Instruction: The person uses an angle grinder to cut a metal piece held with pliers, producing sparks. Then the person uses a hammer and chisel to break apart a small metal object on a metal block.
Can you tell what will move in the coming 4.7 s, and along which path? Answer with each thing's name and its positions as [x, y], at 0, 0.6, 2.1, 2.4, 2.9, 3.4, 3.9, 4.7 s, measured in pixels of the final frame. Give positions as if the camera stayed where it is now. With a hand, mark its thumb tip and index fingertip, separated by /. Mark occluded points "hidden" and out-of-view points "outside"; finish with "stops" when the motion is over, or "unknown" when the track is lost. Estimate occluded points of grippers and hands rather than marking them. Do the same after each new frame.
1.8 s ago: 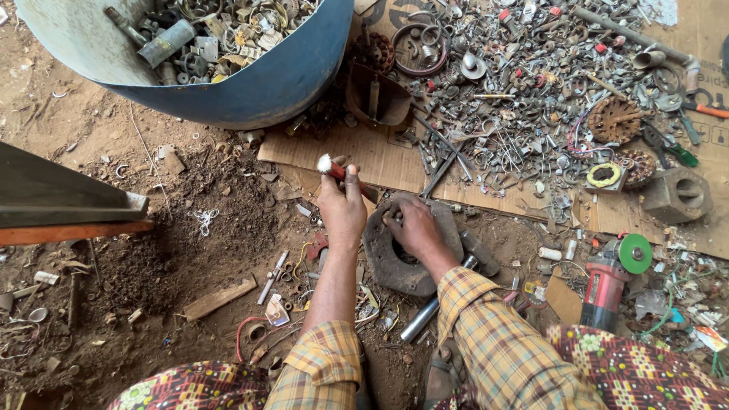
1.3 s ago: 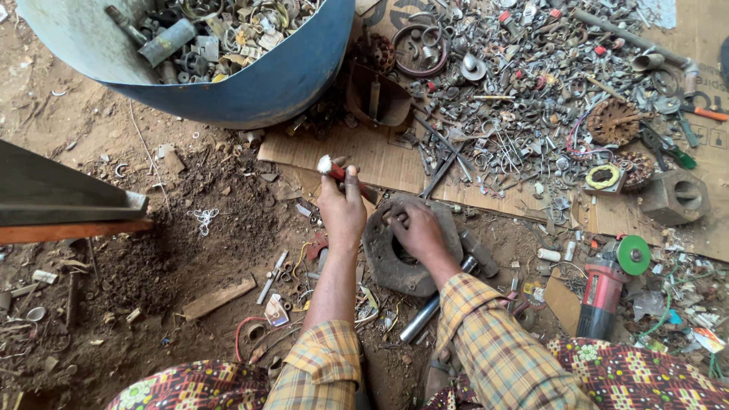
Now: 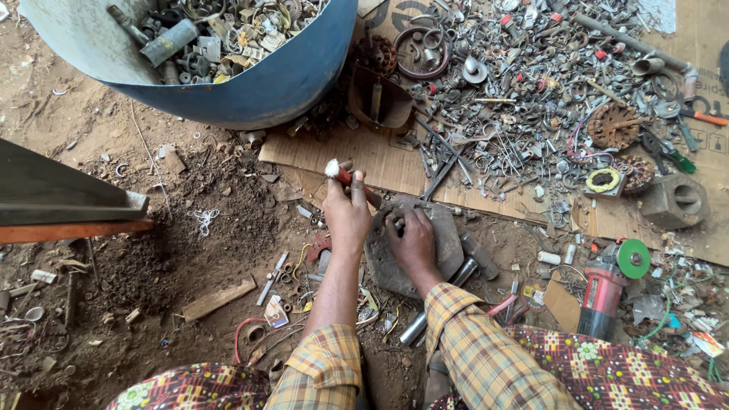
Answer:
red-handled chisel: [347, 179] [352, 177] [399, 193] [398, 195] [398, 194] [402, 201] stops
steel-handled hammer: [453, 285] [453, 285] [453, 285] [445, 302] [444, 298] [459, 299] [533, 269] [469, 315]
left hand: [358, 174]/[350, 166] [363, 172]/[356, 162] [409, 201]/[405, 182] [410, 201]/[406, 183] [410, 203]/[405, 189] [411, 208]/[406, 197] [416, 211]/[411, 199] [414, 213]/[410, 202]
right hand: [390, 222]/[398, 218] [386, 226]/[399, 214] [470, 268]/[475, 271] [447, 288]/[458, 291] [444, 289]/[461, 288] [449, 284]/[453, 291] [487, 245]/[491, 237] [432, 273]/[444, 247]

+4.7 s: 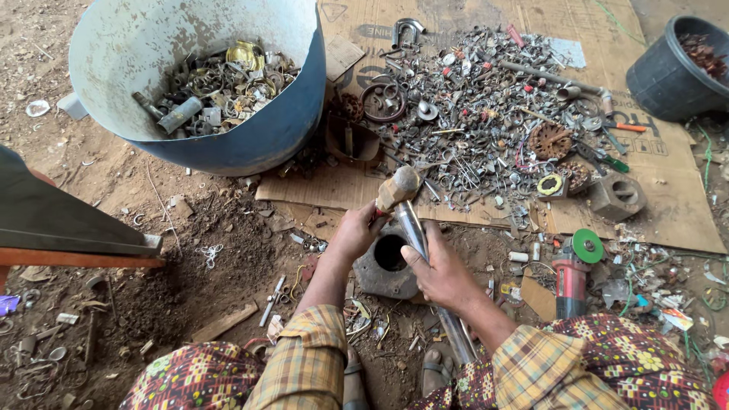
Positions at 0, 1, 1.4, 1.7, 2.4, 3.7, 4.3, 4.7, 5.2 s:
red-handled chisel: [378, 213] [363, 186] [302, 218] [309, 224] [316, 215] [331, 210] [358, 191] [360, 192] [352, 203]
steel-handled hammer: [421, 248] [460, 191] [475, 230] [456, 275] [428, 271] stops
small brass fitting: hidden hidden hidden hidden hidden [381, 168] [386, 166] [391, 178] [376, 204]
left hand: [387, 217]/[383, 209] [364, 203]/[366, 199] [306, 204]/[307, 208] [313, 211]/[319, 221] [318, 200]/[323, 208] [328, 192]/[335, 199] [371, 174]/[369, 175] [385, 187]/[381, 181] [375, 206]/[370, 205]
right hand: [403, 251]/[412, 233] [441, 213]/[450, 212] [459, 231]/[460, 234] [448, 274]/[457, 274] [402, 200]/[404, 185] [383, 183]/[392, 142] [384, 182]/[398, 143] [388, 189]/[392, 162] [378, 213]/[375, 200]

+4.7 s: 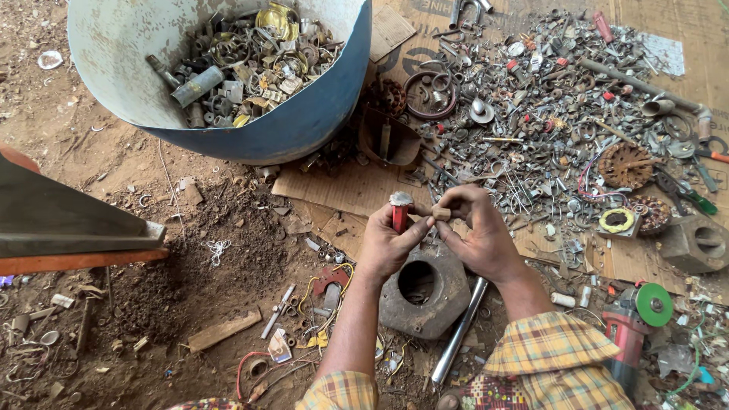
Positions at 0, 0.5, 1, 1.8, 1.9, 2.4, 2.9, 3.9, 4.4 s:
red-handled chisel: [400, 222] [386, 225] [340, 232] [356, 225] [359, 219] [400, 205] [406, 210] [410, 215] [364, 199]
small brass fitting: [441, 214] [414, 231] [394, 255] [391, 254] [394, 252] hidden hidden hidden [402, 253]
left hand: [432, 222]/[426, 212] [413, 235]/[407, 230] [358, 224]/[354, 228] [347, 198]/[354, 205] [352, 194]/[360, 196] [419, 201]/[422, 199] [426, 208]/[427, 207] [429, 214]/[429, 214] [359, 175]/[368, 175]
right hand: [434, 226]/[448, 198] [415, 241]/[413, 226] [402, 260]/[392, 240] [401, 263]/[394, 243] [402, 257]/[398, 240] [464, 244]/[465, 241] [476, 253]/[476, 251] [451, 264]/[454, 257] [394, 263]/[396, 245]

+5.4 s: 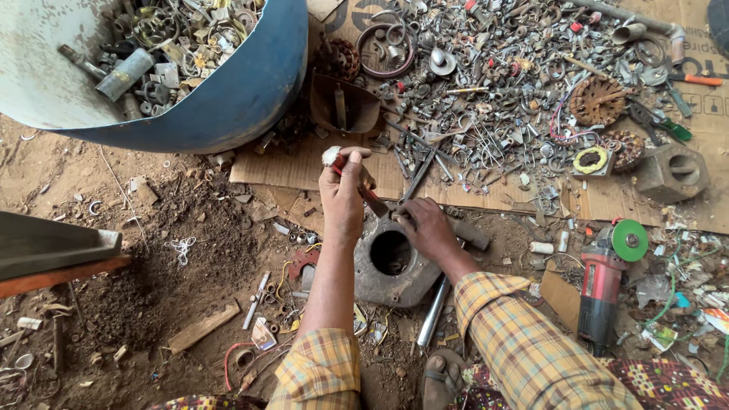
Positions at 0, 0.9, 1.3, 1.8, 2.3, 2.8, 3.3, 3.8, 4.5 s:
red-handled chisel: [358, 184] [362, 186] [360, 186] [359, 187] [396, 169] [410, 175] [416, 179] stops
steel-handled hammer: [443, 288] [443, 288] [443, 288] [443, 288] [443, 288] [443, 288] [450, 275] [471, 270] [483, 231]
left hand: [355, 154]/[367, 154] [356, 158]/[368, 158] [352, 159]/[364, 158] [350, 159]/[362, 159] [420, 163]/[428, 160] [428, 176]/[442, 171] [429, 183]/[442, 180] [431, 189]/[441, 187] [435, 188]/[443, 188]
right hand: [396, 223]/[400, 214] [400, 223]/[401, 214] [399, 222]/[404, 213] [397, 222]/[402, 215] [471, 236]/[477, 233] [472, 247]/[479, 242] [452, 272]/[482, 259] [458, 270]/[463, 269] [471, 264]/[472, 251]

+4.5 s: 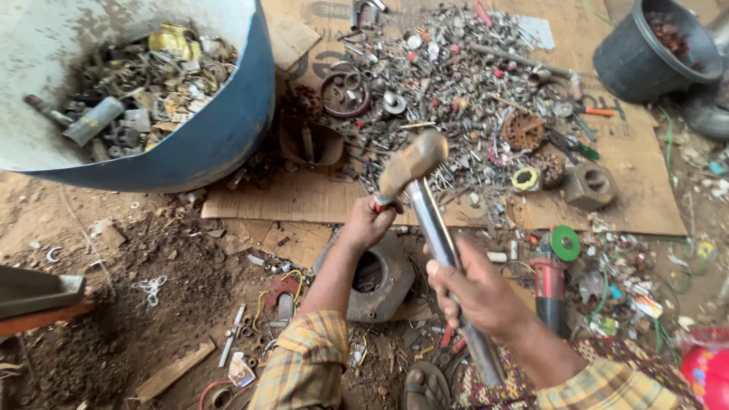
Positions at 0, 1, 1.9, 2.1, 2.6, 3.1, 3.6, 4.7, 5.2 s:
steel-handled hammer: [436, 233] [435, 231] [423, 239] [500, 181] [430, 242] [449, 212] [592, 171] [419, 246] [584, 157]
right hand: [431, 266]/[431, 256] [432, 266]/[428, 254] [420, 272]/[418, 247] [488, 242]/[478, 212] [425, 276]/[425, 266] [418, 260]/[419, 232] [542, 250]/[536, 206] [410, 276]/[412, 243] [502, 244]/[500, 193]

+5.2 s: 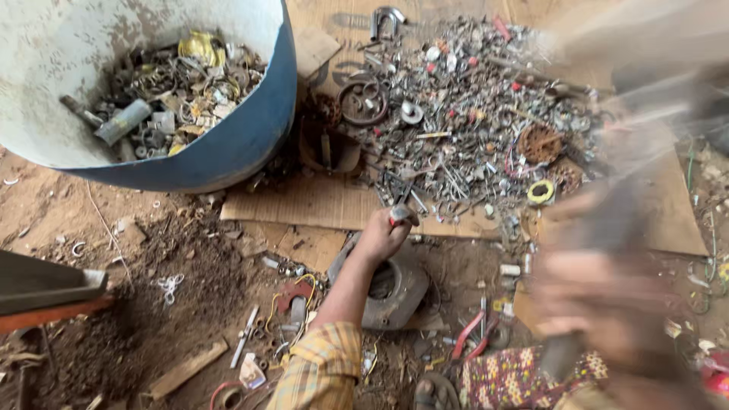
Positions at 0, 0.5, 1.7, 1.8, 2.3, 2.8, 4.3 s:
red-handled chisel: [395, 221] [385, 217] [387, 218] [389, 217] [396, 212] hidden [381, 214]
steel-handled hammer: [621, 182] [453, 260] [433, 253] [439, 268] [444, 278] [449, 288] [562, 217]
left hand: [406, 226]/[413, 225] [403, 220]/[412, 214] [400, 220]/[408, 219] [398, 215]/[405, 214] [407, 219]/[415, 217] [403, 217]/[407, 217] [395, 215]/[403, 213]
right hand: [527, 264]/[524, 213] [447, 317]/[447, 283] [441, 306]/[446, 274] [440, 304]/[447, 271] [574, 262]/[577, 215] [448, 333]/[449, 299] [528, 306]/[523, 269]

